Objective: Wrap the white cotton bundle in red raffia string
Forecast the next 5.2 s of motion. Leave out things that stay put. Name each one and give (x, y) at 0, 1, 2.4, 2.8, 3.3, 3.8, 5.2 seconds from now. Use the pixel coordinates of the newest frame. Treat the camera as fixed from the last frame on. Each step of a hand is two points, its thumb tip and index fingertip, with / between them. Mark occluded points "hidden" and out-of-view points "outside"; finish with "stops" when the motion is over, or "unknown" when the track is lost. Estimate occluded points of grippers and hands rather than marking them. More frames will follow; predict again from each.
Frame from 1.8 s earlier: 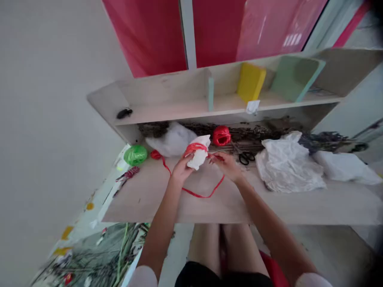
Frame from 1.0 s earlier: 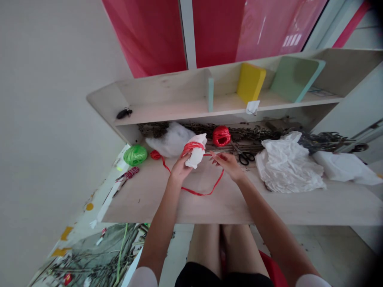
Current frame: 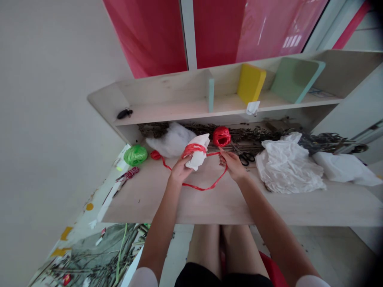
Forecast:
right hand: (219, 149)/(222, 157) (218, 148)/(219, 159) (218, 148)/(217, 157) (215, 150)/(217, 157) (214, 151)/(217, 160) (214, 152)/(215, 159) (211, 156)/(214, 161)

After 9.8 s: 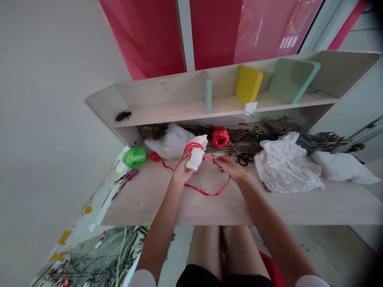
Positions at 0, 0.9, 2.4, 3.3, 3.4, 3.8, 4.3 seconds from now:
white cotton bundle: (196, 152) (202, 157) (204, 154) (203, 157) stops
red raffia string: (206, 194) (204, 192) (209, 186) (203, 180) stops
left hand: (190, 153)/(192, 148) (203, 163)/(197, 147) (200, 165)/(202, 148) (205, 163)/(199, 148) unknown
right hand: (211, 155)/(214, 165) (215, 152)/(219, 161) (211, 154)/(220, 166) (209, 156)/(214, 157) (209, 156)/(214, 158) (214, 152)/(218, 156) (215, 151)/(220, 156)

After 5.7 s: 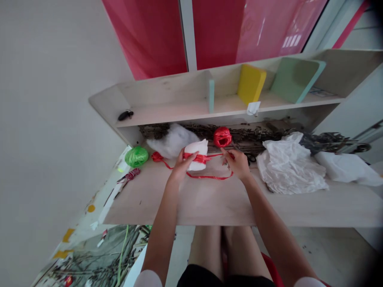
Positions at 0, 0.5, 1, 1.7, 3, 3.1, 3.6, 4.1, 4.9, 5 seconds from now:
white cotton bundle: (196, 155) (204, 150) (211, 152) (204, 160) (198, 161) (198, 161) (193, 158) (194, 158) (192, 156) (191, 156)
red raffia string: (207, 177) (207, 182) (212, 185) (207, 181) (212, 176) (212, 176) (210, 179) (208, 179) stops
left hand: (197, 153)/(193, 146) (207, 159)/(201, 147) (216, 172)/(206, 146) (192, 148)/(199, 144) (197, 158)/(194, 151) (198, 159)/(195, 152) (192, 154)/(189, 148) (192, 155)/(190, 149) (190, 153)/(187, 148) (189, 153)/(187, 148)
right hand: (221, 150)/(226, 161) (212, 154)/(214, 165) (206, 159)/(213, 170) (214, 156)/(221, 167) (219, 156)/(223, 166) (220, 154)/(224, 167) (215, 161)/(218, 161) (219, 151)/(222, 163) (215, 158)/(216, 163) (213, 162)/(213, 162)

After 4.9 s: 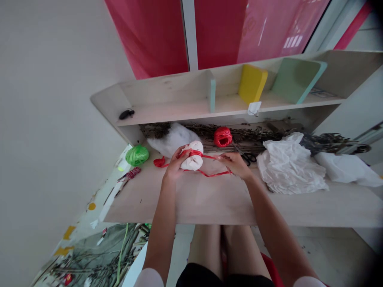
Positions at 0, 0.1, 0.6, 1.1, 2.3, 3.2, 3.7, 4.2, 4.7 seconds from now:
white cotton bundle: (192, 155) (191, 156) (193, 156) (196, 158) (198, 160) (202, 160) (209, 155) (216, 154) (213, 155)
red raffia string: (208, 176) (208, 176) (207, 180) (210, 171) (214, 168) (214, 170) (176, 164) (179, 172) (202, 176)
left hand: (190, 153)/(188, 147) (189, 152)/(187, 147) (191, 153)/(188, 148) (194, 155)/(191, 149) (199, 157)/(195, 150) (204, 158)/(200, 151) (211, 166)/(213, 151) (212, 159)/(197, 142) (210, 159)/(204, 146)

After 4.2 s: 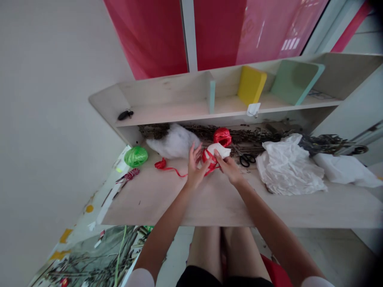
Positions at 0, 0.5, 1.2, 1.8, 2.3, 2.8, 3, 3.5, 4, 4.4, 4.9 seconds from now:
white cotton bundle: (215, 155) (213, 157) (209, 157) (207, 159) (197, 155) (202, 157) (203, 156) (202, 157) (204, 157) (191, 150) (203, 158)
red raffia string: (178, 173) (202, 177) (202, 182) (202, 186) (201, 174) (203, 177) (203, 177) (201, 178) (202, 179) (206, 176) (205, 189)
left hand: (211, 160)/(197, 143) (210, 160)/(204, 147) (210, 160)/(202, 151) (205, 155)/(206, 153) (196, 150)/(195, 147) (202, 153)/(200, 152) (203, 154)/(200, 152) (196, 149)/(199, 151) (202, 155)/(202, 153) (187, 147)/(189, 145) (204, 156)/(202, 152)

